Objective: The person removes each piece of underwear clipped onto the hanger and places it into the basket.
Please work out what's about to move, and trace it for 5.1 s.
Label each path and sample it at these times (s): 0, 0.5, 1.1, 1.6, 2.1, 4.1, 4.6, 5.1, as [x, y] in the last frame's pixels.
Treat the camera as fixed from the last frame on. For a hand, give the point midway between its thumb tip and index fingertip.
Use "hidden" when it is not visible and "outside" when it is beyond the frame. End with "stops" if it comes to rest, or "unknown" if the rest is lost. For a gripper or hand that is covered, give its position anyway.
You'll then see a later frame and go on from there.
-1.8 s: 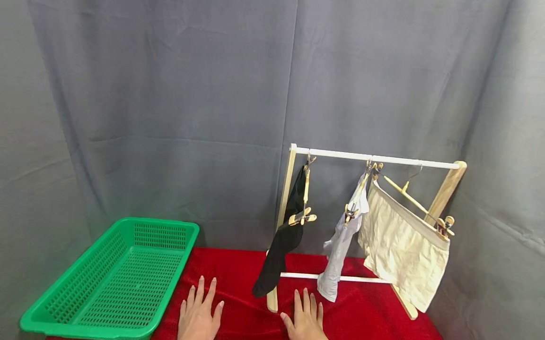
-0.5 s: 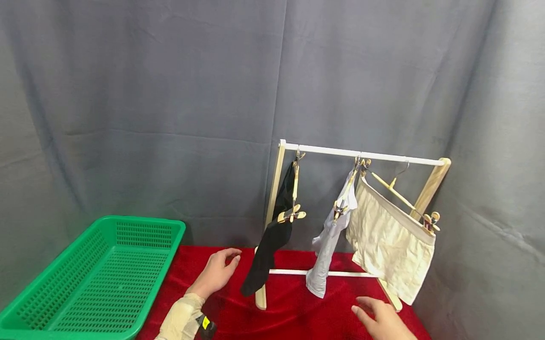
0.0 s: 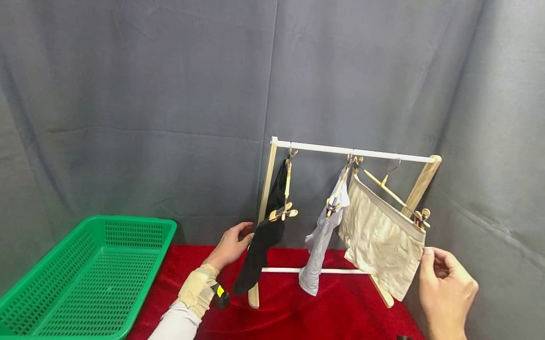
cream underwear: [381, 236] [381, 236] [380, 235] [378, 236] [379, 234] hidden hidden outside
wooden clip hanger: [385, 188] [385, 188] [385, 188] [386, 189] [390, 187] hidden hidden [337, 319]
left hand: [255, 227] [266, 231] stops
right hand: [419, 244] [417, 215] [412, 215] [411, 216] [416, 216] unknown

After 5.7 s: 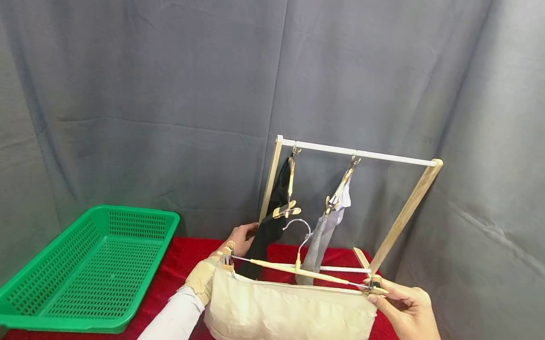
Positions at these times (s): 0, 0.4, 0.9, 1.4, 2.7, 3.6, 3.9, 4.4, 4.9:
cream underwear: [290, 310] [276, 298] [265, 295] [259, 296] [253, 294] [247, 294] [246, 292] [247, 299] [244, 305]
wooden clip hanger: [298, 271] [284, 257] [277, 253] [274, 254] [259, 254] [251, 253] [249, 251] stops
left hand: [262, 228] [261, 227] [239, 226] [207, 225] [205, 232] [200, 231] stops
right hand: [365, 281] [346, 268] [336, 264] [333, 263] [315, 259] [302, 257] [299, 254] stops

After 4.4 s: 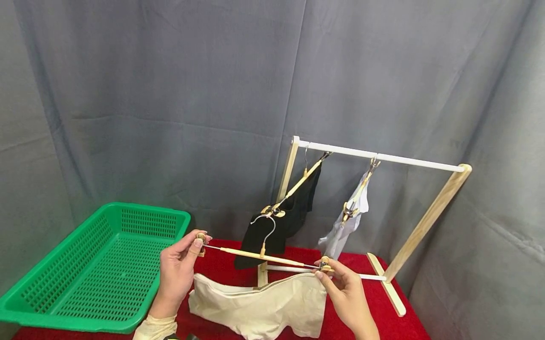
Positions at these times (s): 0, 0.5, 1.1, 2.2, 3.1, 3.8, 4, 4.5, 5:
left hand: [210, 233] [210, 231] [210, 233] [220, 250] stops

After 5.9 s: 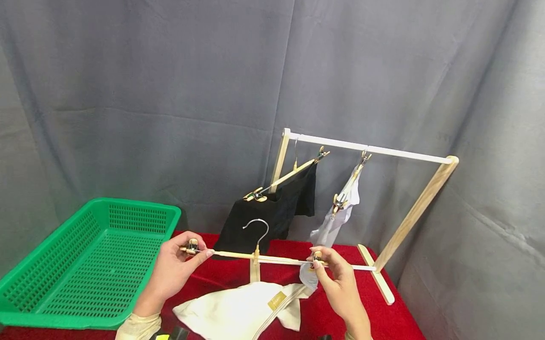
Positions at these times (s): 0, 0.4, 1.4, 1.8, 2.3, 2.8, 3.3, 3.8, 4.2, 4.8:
cream underwear: [243, 310] [243, 310] [243, 310] [243, 310] [243, 310] [253, 312] stops
wooden clip hanger: [256, 257] [261, 260] [267, 258] [270, 256] [272, 256] stops
left hand: [213, 246] [217, 245] [222, 244] [230, 256] [258, 291] [262, 309] [259, 307] [256, 305] [252, 303] [250, 292]
right hand: [311, 251] [305, 261] [307, 264] [309, 262] [311, 262] stops

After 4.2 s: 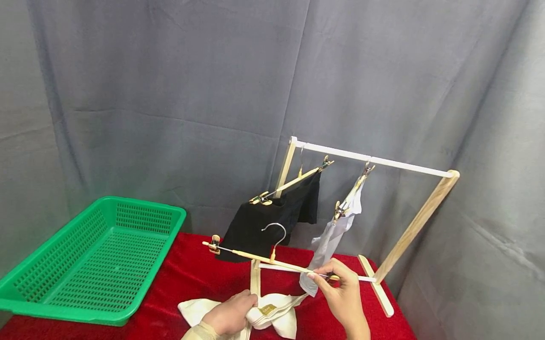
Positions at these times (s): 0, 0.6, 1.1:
cream underwear: [251, 315] [249, 313] [231, 293]
left hand: [251, 307] [250, 296] [236, 273]

